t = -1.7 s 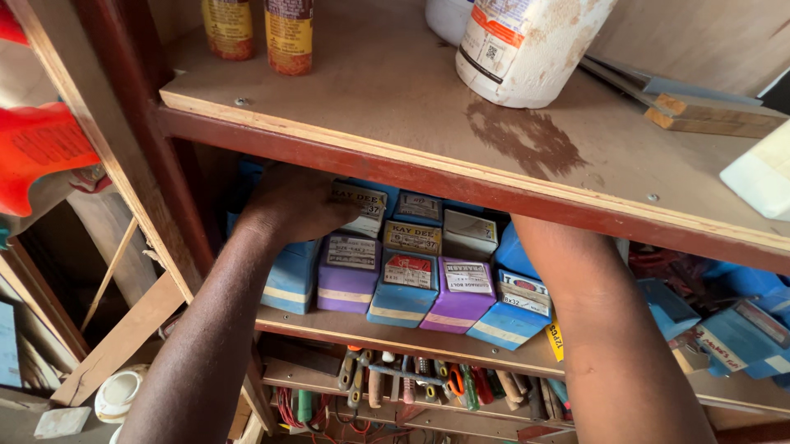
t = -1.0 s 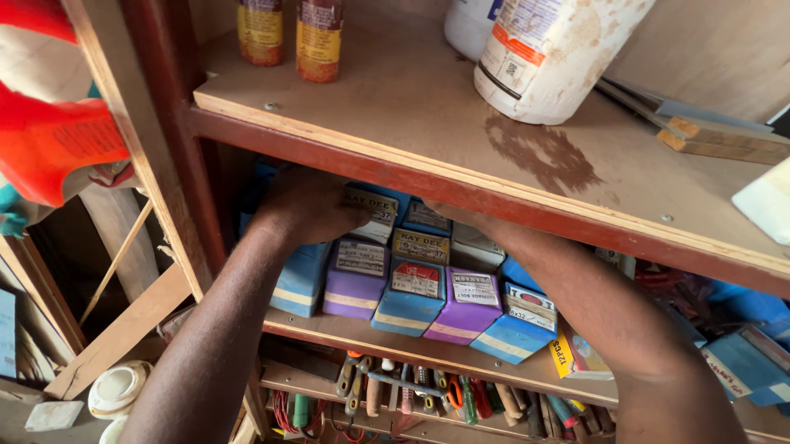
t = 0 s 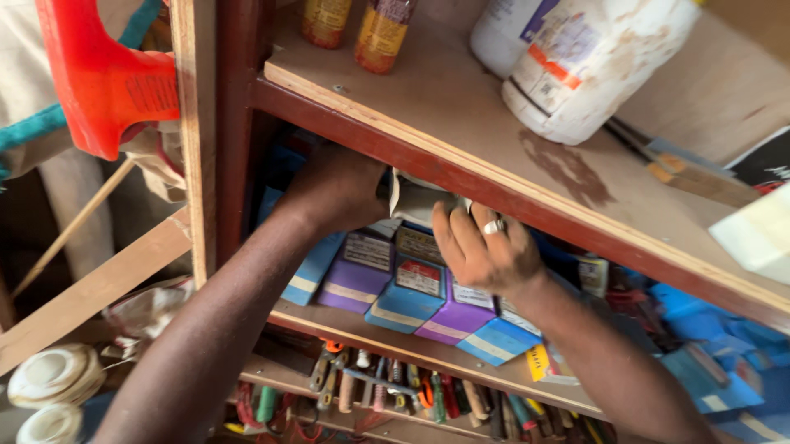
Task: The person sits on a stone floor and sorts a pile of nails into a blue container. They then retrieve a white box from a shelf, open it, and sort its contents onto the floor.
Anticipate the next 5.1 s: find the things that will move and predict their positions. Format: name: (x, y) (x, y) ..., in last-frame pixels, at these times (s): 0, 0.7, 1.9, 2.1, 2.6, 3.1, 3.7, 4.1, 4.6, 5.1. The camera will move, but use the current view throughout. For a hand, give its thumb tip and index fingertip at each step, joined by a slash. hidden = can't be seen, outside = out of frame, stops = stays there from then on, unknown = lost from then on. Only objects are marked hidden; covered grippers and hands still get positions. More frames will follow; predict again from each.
white plastic box: (426, 203) (507, 273) (490, 422) (496, 434) outside outside hidden hidden hidden hidden
bunch of screws and wall plugs: hidden (501, 263) hidden hidden outside hidden hidden hidden hidden hidden
left hand: (389, 206)/(394, 151) (433, 277)/(474, 207) outside/(450, 380) outside/(455, 407) outside outside unknown
right hand: (448, 214)/(447, 203) (538, 303)/(610, 301) (566, 425)/(596, 402) (557, 439)/(581, 389) outside outside unknown

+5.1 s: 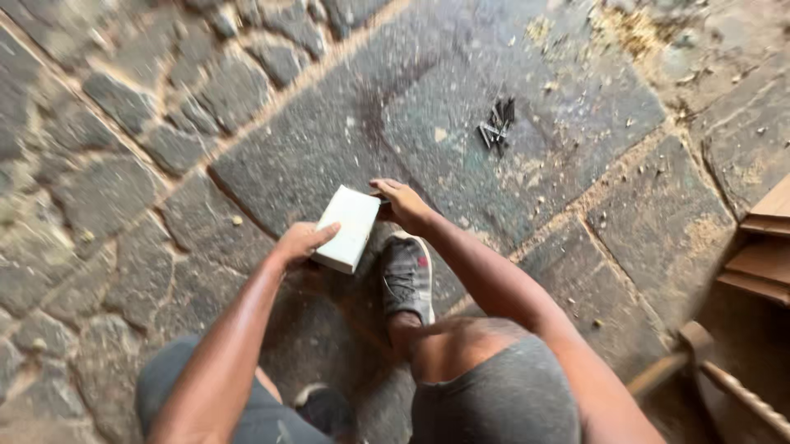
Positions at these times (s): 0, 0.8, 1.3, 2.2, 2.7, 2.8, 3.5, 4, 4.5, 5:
white plastic box: (347, 228) (320, 262) (309, 268) (268, 270) (259, 270) stops
left hand: (355, 215)/(350, 233) (318, 263)/(314, 246) (293, 269)/(290, 251) (299, 235)/(303, 224) (312, 225)/(313, 235) (323, 215)/(327, 229) (341, 223)/(347, 226) (345, 216)/(346, 212) (314, 259)/(313, 251) (308, 258)/(308, 267)
right hand: (365, 166)/(351, 167) (410, 209)/(407, 206) (408, 228)/(409, 219) (379, 235)/(350, 225) (390, 231)/(371, 235) (391, 232)/(374, 236) (386, 234)/(381, 222) (452, 186)/(451, 184) (506, 184)/(506, 178) (407, 226)/(408, 230)

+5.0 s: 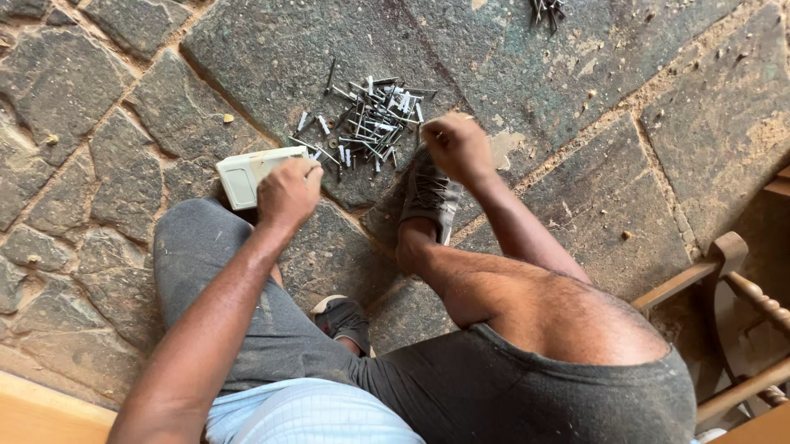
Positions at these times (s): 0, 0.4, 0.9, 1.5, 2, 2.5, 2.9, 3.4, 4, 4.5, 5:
small metal plate with holes: hidden hidden hidden hidden hidden hidden hidden hidden hidden (323, 68) (282, 82)
left hand: (315, 166)/(315, 176) (356, 171)/(380, 149) (332, 130)/(332, 135) (349, 97)/(340, 97) (321, 104)/(316, 108) (342, 130)/(367, 125) (353, 122)/(355, 123) (372, 97)/(392, 93) (363, 86)/(355, 100) (313, 56)/(316, 69) (278, 84)/(268, 81)
right hand: (425, 128)/(426, 134) (405, 169)/(399, 161) (402, 155)/(394, 136) (399, 136)/(406, 136) (403, 148)/(411, 141) (399, 156)/(386, 146) (418, 124)/(421, 125) (430, 114)/(429, 98) (412, 115)/(407, 107) (408, 124)/(408, 116) (416, 116)/(421, 119)

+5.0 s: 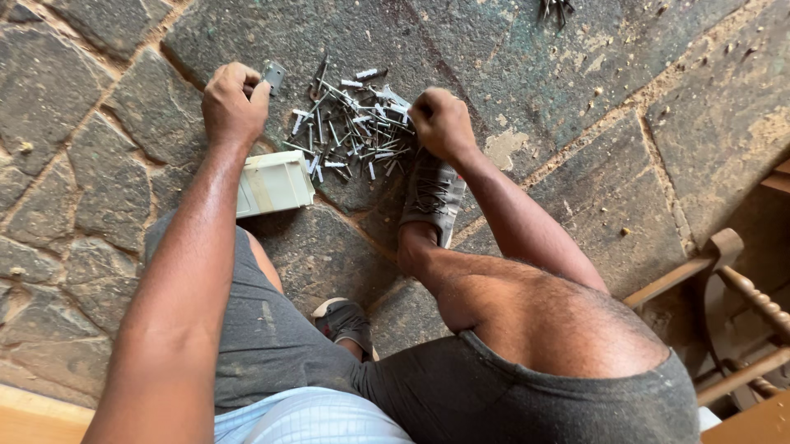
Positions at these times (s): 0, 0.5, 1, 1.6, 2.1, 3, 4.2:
white plastic box: (268, 184) (268, 184) (268, 184) (268, 184) (262, 182) (226, 161) (228, 154)
left hand: (269, 80)/(258, 78) (307, 126)/(285, 110) (311, 120)/(308, 111) (293, 113)/(294, 94) (312, 195)/(280, 128) (245, 185)/(207, 130) (274, 178)/(216, 107)
right hand: (415, 110)/(420, 114) (405, 116)/(408, 106) (427, 111)/(433, 109) (430, 105)/(436, 102) (434, 104)/(439, 101) (441, 106)/(441, 101) (433, 105)/(439, 108)

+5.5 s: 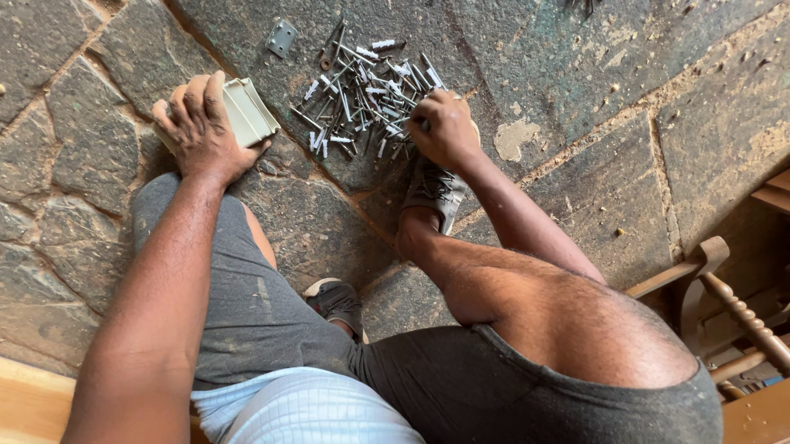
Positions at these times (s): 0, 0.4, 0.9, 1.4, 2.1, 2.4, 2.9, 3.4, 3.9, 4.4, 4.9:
long steel screw: hidden hidden hidden hidden hidden hidden hidden hidden hidden (560, 20) (528, 14)
left hand: (269, 147)/(216, 68) (269, 149)/(216, 68) (273, 150)/(218, 67) (275, 150)/(218, 67) (273, 148)/(223, 68) (274, 147)/(222, 68) (275, 149)/(220, 67) (276, 150)/(220, 66) (279, 152)/(232, 73) (270, 143)/(219, 75) (259, 146)/(205, 73)
right hand: (410, 123)/(418, 126) (417, 117)/(423, 116) (389, 120)/(369, 117) (380, 114)/(383, 113) (380, 115)/(389, 113) (364, 125)/(375, 118) (377, 119)/(377, 112) (355, 112)/(365, 122) (356, 130)/(353, 133) (567, 16)/(571, 10) (569, 47)/(571, 43)

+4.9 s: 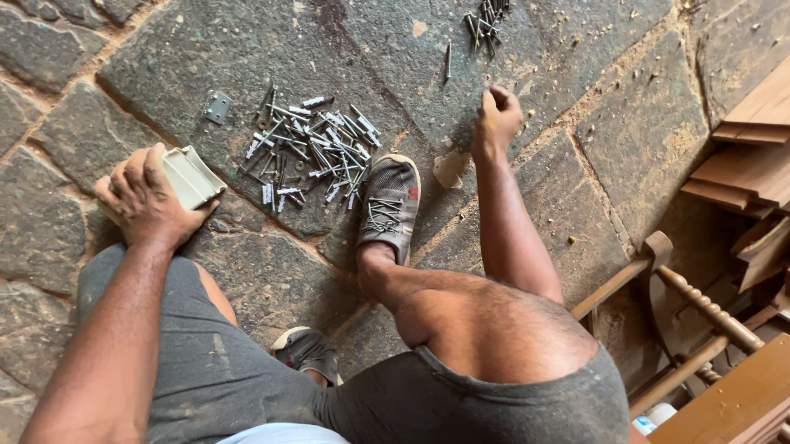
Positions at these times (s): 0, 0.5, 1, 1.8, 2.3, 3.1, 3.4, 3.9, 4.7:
white plastic box: (176, 181) (174, 178) (179, 181) (187, 183) stops
left hand: (217, 206)/(154, 146) (214, 202)/(152, 142) (219, 204)/(157, 143) (226, 205)/(165, 144) (226, 206)/(164, 144) (225, 202)/(166, 142) (226, 201)/(170, 141) (233, 207)/(174, 142) (232, 210)/(171, 144)
right hand: (488, 84)/(490, 80) (450, 124)/(448, 121) (378, 122)/(378, 120) (352, 158)/(345, 164) (339, 135)/(339, 144) (325, 127)/(333, 123) (307, 119)/(314, 114) (340, 105)/(341, 104) (347, 103)/(343, 94)

